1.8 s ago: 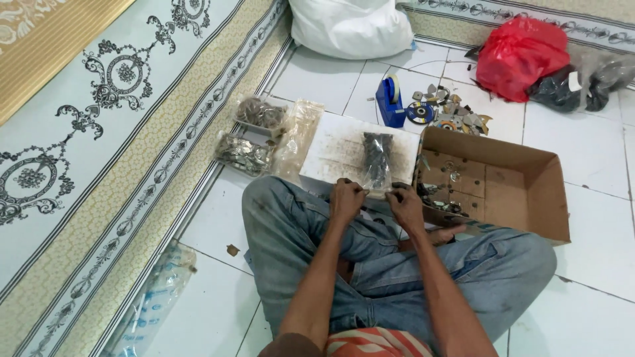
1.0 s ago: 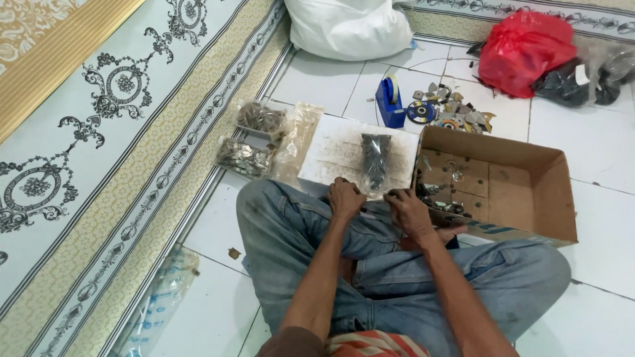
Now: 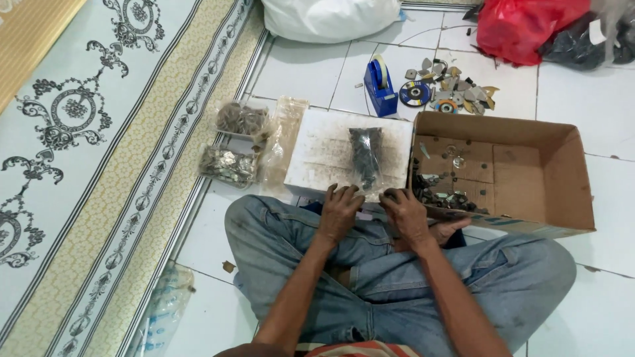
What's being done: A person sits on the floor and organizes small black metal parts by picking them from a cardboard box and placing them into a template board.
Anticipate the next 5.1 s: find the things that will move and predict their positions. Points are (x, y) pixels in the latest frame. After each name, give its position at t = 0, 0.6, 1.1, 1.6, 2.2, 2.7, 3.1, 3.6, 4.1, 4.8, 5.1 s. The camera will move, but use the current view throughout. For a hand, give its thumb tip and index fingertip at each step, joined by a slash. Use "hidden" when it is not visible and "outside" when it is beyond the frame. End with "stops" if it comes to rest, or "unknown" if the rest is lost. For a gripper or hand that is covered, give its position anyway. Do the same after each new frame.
strip of clear tape: hidden hidden hidden hidden hidden hidden hidden (384, 86) (386, 85) (389, 101) (389, 102)
left hand: (358, 199)/(363, 198) (360, 194)/(352, 194) (369, 201)/(369, 194) (372, 219)/(369, 193) (377, 215)/(373, 197) (378, 211)/(377, 198) (379, 211)/(377, 197) (378, 207)/(375, 194) (378, 212)/(374, 191) stops
right hand: (387, 204)/(381, 201) (385, 196)/(391, 189) (389, 196)/(380, 188) (387, 202)/(376, 185) (395, 88)/(397, 88) (391, 89)/(392, 90) (385, 79)/(387, 82) (386, 84)/(388, 88) (385, 87)/(387, 88) (390, 102)/(393, 107) (390, 106)/(393, 108)

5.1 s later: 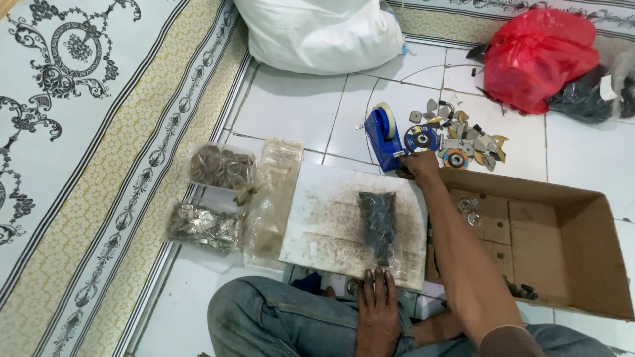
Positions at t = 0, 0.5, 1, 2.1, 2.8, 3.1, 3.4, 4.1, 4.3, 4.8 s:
clear plastic bag of black parts: (378, 224) (378, 224) (378, 224) (378, 224) (378, 224) (378, 224) (381, 227) (377, 241) (382, 236) (411, 271)
strip of clear tape: (400, 154) (401, 152) (394, 270) (386, 270) (386, 266) hidden hidden hidden hidden hidden
left hand: (392, 300)/(389, 274) (393, 299)/(389, 271) (384, 305)/(389, 280) (383, 300)/(386, 277) (384, 303)/(388, 276) (380, 300)/(370, 273) (369, 253)/(343, 247) (381, 267)/(381, 275) (357, 260)/(363, 262) (372, 297)/(369, 271)
right hand: (401, 158)/(404, 161) (411, 155)/(409, 152) (403, 273)/(401, 267) (392, 269)/(397, 265) (395, 268)/(398, 263) (393, 278)/(392, 272) (389, 282)/(395, 267) (405, 268)/(380, 247) (414, 254)/(401, 225) (440, 270)/(435, 265)

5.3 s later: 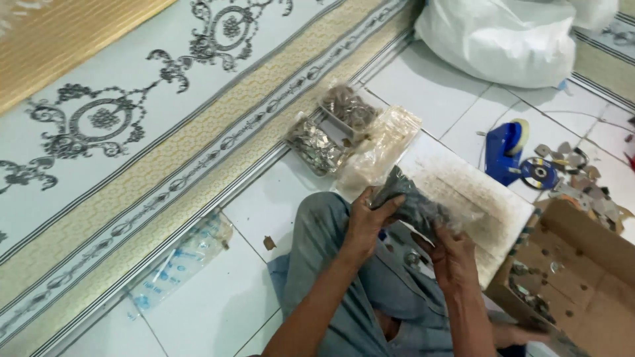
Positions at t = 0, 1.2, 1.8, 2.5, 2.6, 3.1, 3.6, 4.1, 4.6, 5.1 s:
clear plastic bag of black parts: (412, 204) (279, 175) (265, 173) (264, 168) (264, 169) (272, 168) stops
left hand: (399, 201)/(390, 188) (264, 161)/(261, 172) (292, 182)/(280, 167) (288, 193)/(277, 170) (291, 193)/(278, 171) (314, 173)/(316, 161) (541, 279)/(553, 272) (544, 301)/(522, 295) (537, 260)/(550, 258) (540, 259)/(557, 259)
right hand: (444, 224)/(444, 246) (304, 188)/(314, 191) (301, 197)/(307, 200) (300, 188)/(305, 187) (296, 189)/(303, 187) (332, 203)/(341, 194) (550, 285)/(554, 273) (530, 298)/(527, 303) (513, 282)/(516, 276) (497, 284)/(503, 284)

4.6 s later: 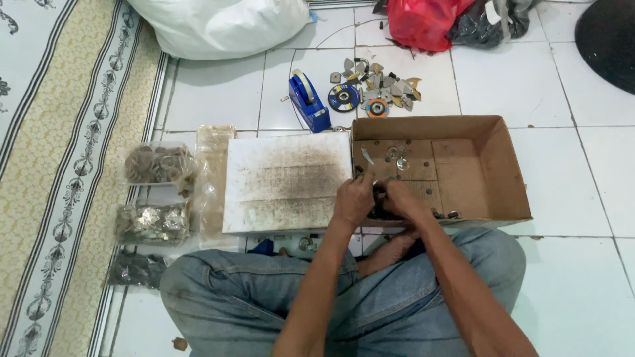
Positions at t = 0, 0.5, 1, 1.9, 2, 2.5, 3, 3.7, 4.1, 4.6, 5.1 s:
left hand: (366, 183)/(371, 175) (365, 182)/(373, 174) (376, 187)/(376, 173) (372, 179)/(372, 170) (375, 180)/(373, 173) (372, 180)/(372, 168) (376, 179)/(373, 168) (374, 179)/(372, 167) (372, 180)/(372, 176) (352, 168)/(349, 161) (349, 171)/(344, 164)
right hand: (383, 199)/(383, 192) (379, 207)/(384, 202) (383, 178)/(384, 173) (388, 178)/(388, 173) (388, 178)/(388, 172) (380, 185)/(388, 183) (389, 180)/(388, 168) (376, 186)/(378, 184) (381, 186)/(380, 178) (388, 161)/(386, 156) (377, 166)/(380, 160)

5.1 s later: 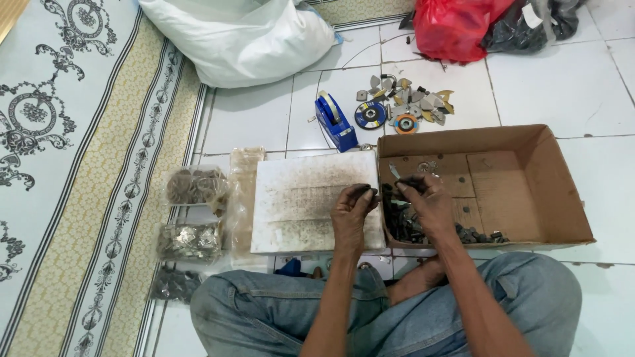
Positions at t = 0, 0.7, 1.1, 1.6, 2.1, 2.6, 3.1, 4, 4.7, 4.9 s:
small black metal part: (375, 194) (380, 198) (375, 213) (348, 216) (304, 173) (298, 173) (293, 169) stops
left hand: (370, 192)/(365, 186) (376, 200)/(375, 192) (372, 218)/(370, 210) (338, 221)/(336, 212) (294, 180)/(290, 174) (287, 180)/(286, 175) (288, 191)/(267, 175) (408, 209)/(412, 194) stops
right hand: (399, 187)/(403, 181) (386, 197)/(387, 193) (373, 213)/(376, 208) (346, 218)/(340, 215) (296, 179)/(290, 170) (298, 185)/(284, 172) (314, 188)/(305, 174) (429, 192)/(432, 182) (429, 192)/(430, 182) (425, 189)/(427, 181)

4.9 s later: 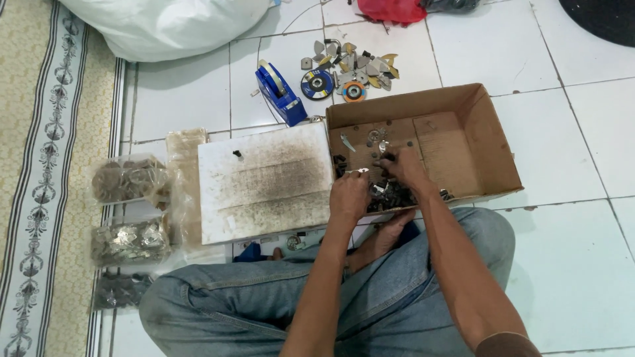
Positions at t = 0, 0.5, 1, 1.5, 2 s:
left hand: (362, 190)/(364, 177) (362, 188)/(365, 180) (368, 180)/(367, 170) (369, 175)/(368, 165) (369, 173)/(370, 166)
right hand: (378, 167)/(379, 158) (384, 177)/(385, 179) (376, 176)/(378, 166) (387, 159)/(385, 154) (382, 163)/(382, 154)

